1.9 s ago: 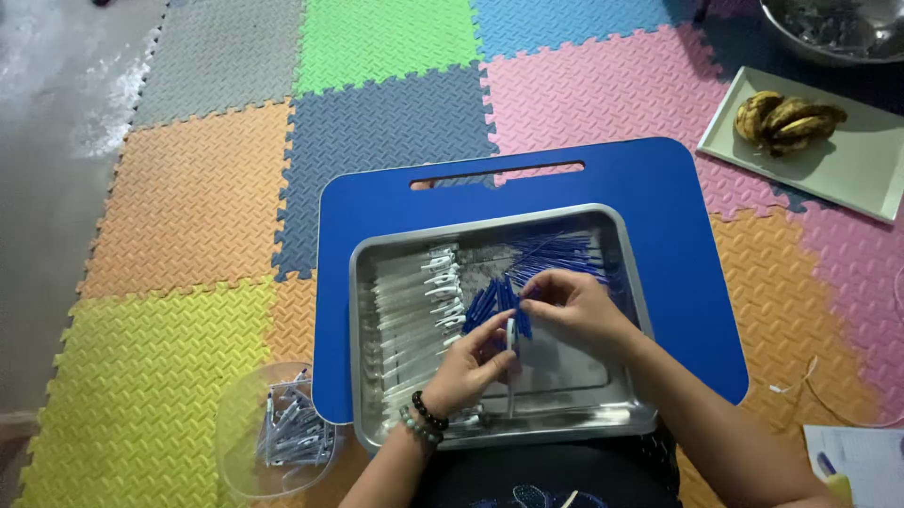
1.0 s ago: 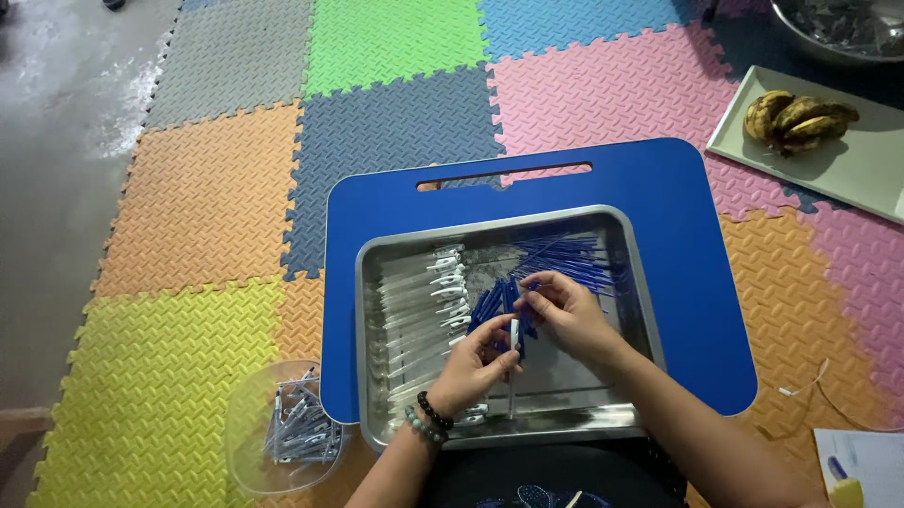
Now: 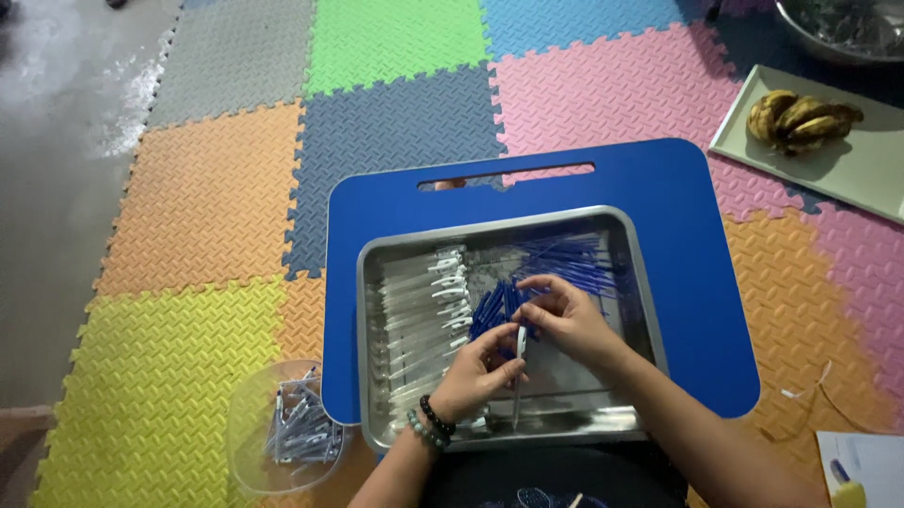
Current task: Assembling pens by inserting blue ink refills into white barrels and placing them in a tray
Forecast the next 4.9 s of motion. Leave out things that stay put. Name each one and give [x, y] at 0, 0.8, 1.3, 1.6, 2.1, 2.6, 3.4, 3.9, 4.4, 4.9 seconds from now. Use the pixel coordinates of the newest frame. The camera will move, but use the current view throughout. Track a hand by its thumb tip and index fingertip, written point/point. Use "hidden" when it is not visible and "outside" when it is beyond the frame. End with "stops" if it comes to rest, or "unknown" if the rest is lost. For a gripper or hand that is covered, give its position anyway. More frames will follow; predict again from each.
clear pen barrel with white clip: [518, 374] [517, 365] [518, 361] [516, 355] [515, 347] [511, 354] [501, 365] [499, 366] [499, 367] [496, 359]
short blue pen insert: [525, 309] [531, 300] [532, 299] [531, 293] [528, 286] [522, 294] [516, 306] [513, 309] [513, 314] hidden
left hand: [522, 364]/[520, 328] [521, 359]/[528, 338] [521, 364]/[527, 346] [519, 360]/[528, 346] [515, 356]/[525, 339] [513, 361]/[517, 340] [502, 374]/[510, 352] [500, 375]/[505, 350] [502, 373]/[506, 349] [508, 363]/[512, 345]
right hand: [523, 310]/[518, 289] [521, 311]/[518, 285] [527, 305]/[523, 278] [527, 300]/[520, 274] [529, 280]/[519, 269] [522, 280]/[517, 276] [518, 291]/[508, 290] [517, 298]/[512, 294] [515, 304]/[511, 302] [514, 318]/[494, 306]

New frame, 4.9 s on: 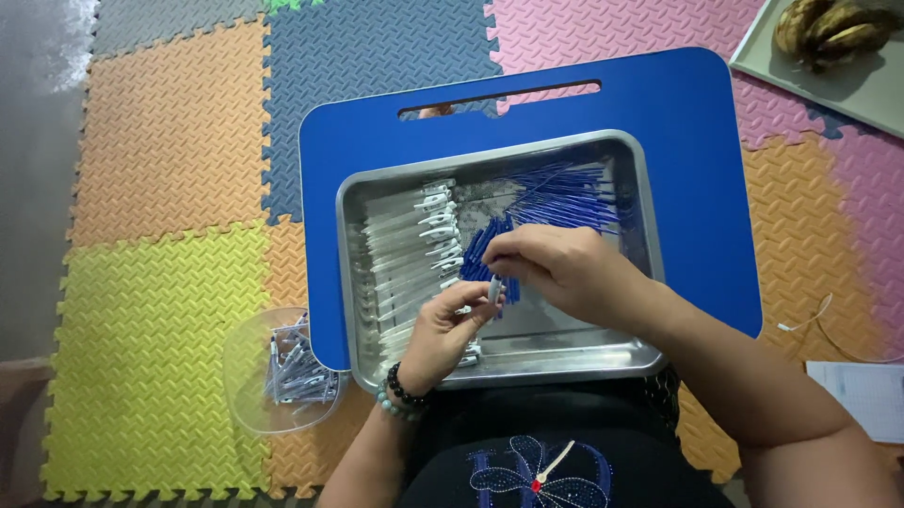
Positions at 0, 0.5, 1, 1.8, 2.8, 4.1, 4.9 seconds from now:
clear pen barrel with white clip: [487, 306] [487, 311] [487, 316] [487, 326] [492, 325] hidden hidden
left hand: [500, 310]/[505, 291] [487, 317]/[497, 296] [487, 321]/[497, 299] [491, 330]/[499, 309] [497, 330]/[507, 310] [264, 326]/[251, 312] [434, 323]/[434, 307]
right hand: [506, 264]/[484, 250] [517, 239]/[510, 245] [513, 265]/[510, 274] [508, 257]/[537, 284] [511, 266]/[537, 295] [583, 221]/[589, 228] [510, 228]/[513, 220]

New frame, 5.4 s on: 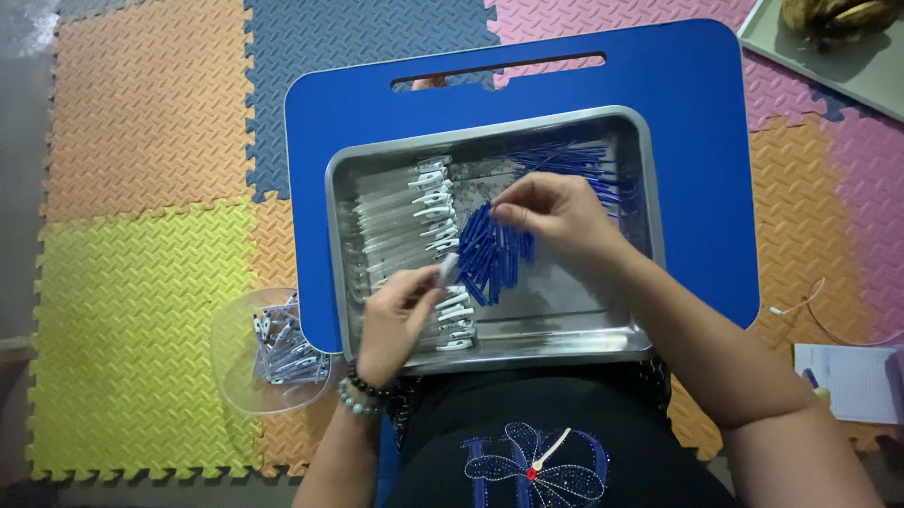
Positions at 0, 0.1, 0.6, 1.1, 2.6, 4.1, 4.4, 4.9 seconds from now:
clear pen barrel with white clip: [431, 289] [460, 295] [475, 299] [481, 303] [466, 291] [477, 294] [479, 293] [486, 300]
left hand: [439, 290]/[441, 269] [472, 298]/[472, 274] [485, 296]/[484, 274] [492, 299]/[491, 276] [470, 289]/[463, 257] [485, 293]/[484, 261] [485, 291]/[487, 266] [497, 300]/[499, 272]
right hand: [492, 216]/[490, 209] [485, 233]/[482, 220] [492, 248]/[489, 238] [501, 252]/[498, 245] [565, 163]/[567, 171] [535, 224]/[542, 214] [524, 233]/[521, 226] [520, 235]/[517, 206]

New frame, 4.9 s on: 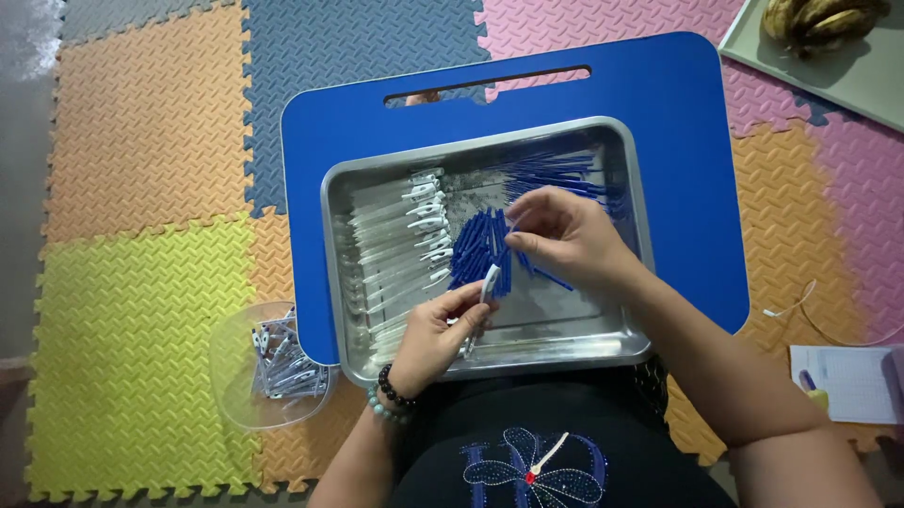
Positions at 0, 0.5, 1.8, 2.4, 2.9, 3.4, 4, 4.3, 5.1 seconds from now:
clear pen barrel with white clip: [479, 309] [478, 307] [478, 301] [476, 302] [401, 299] hidden hidden hidden hidden
clear pen barrel with white clip: hidden hidden hidden hidden hidden hidden [407, 298] [448, 290] [456, 294]
left hand: [489, 308]/[490, 280] [488, 305]/[489, 285] [478, 310]/[483, 293] [475, 312]/[481, 296] [404, 301]/[406, 282] [227, 341]/[215, 334] [418, 306]/[424, 296] [449, 297]/[454, 285] [462, 304]/[454, 287]
right hand: [509, 244]/[505, 216] [501, 245]/[499, 233] [500, 255]/[498, 252] [496, 248]/[500, 254] [497, 223]/[489, 211] [500, 189]/[508, 199] [506, 238]/[504, 230] [491, 255]/[490, 255] [559, 231]/[561, 228]

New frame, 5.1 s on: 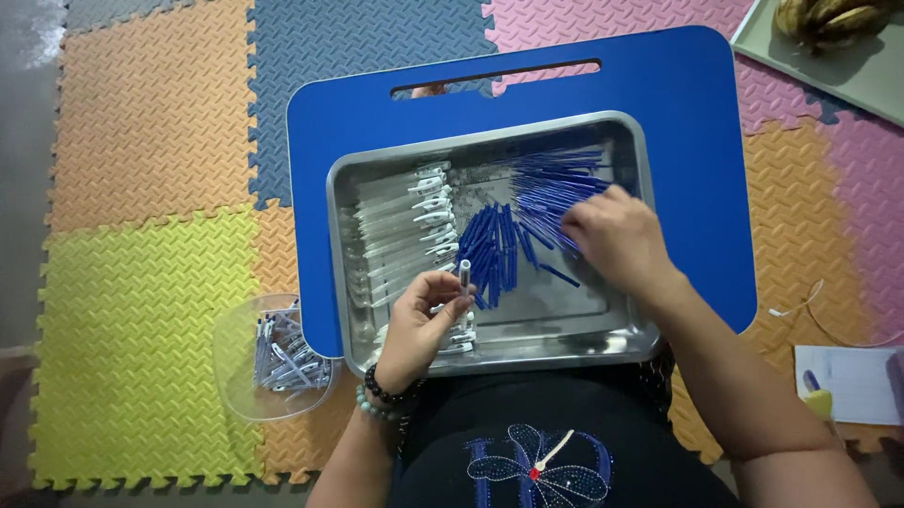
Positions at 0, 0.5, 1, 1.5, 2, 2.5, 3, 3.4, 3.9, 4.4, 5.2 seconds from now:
clear pen barrel with white clip: [463, 289] [456, 289] [455, 293] [456, 292] [466, 308] [465, 298] [459, 289] [465, 293] [476, 291] [478, 295] [462, 295]
left hand: [469, 299]/[461, 282] [467, 294]/[462, 273] [466, 295]/[462, 275] [467, 294]/[465, 274] [480, 314]/[485, 296] [474, 305]/[472, 282] [471, 294]/[466, 271] [473, 295]/[470, 272] [479, 298]/[480, 275] [480, 296]/[485, 278] [471, 295]/[473, 274]
right hand: [567, 227]/[569, 225] [572, 244]/[576, 242] [572, 248]/[578, 240] [572, 253]/[556, 245] [570, 244]/[553, 245] [615, 174]/[609, 174] [594, 196]/[599, 190] [538, 253]/[539, 242] [523, 257]/[522, 250] [520, 252]/[510, 242] [535, 245]/[531, 239]

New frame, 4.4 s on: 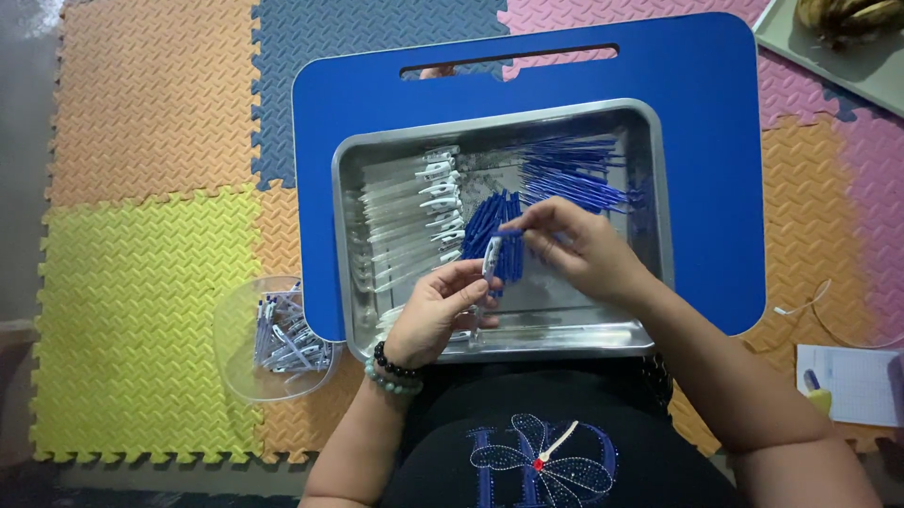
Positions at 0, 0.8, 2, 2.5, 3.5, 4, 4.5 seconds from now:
clear pen barrel with white clip: [483, 282] [467, 282] [470, 285] [473, 291] [262, 326] hidden hidden
short blue pen insert: [513, 233] [518, 239] [514, 251] hidden hidden hidden hidden
left hand: [486, 283]/[490, 265] [476, 282]/[479, 260] [482, 290]/[481, 271] [481, 298]/[483, 279] [243, 318]/[228, 310] [430, 301]/[434, 292] [429, 312]/[432, 308]
right hand: [529, 239]/[518, 229] [544, 233]/[540, 227] [517, 254]/[514, 249] [514, 259]/[513, 255] [511, 186]/[518, 179] [516, 188]/[521, 181] [580, 215]/[575, 201]

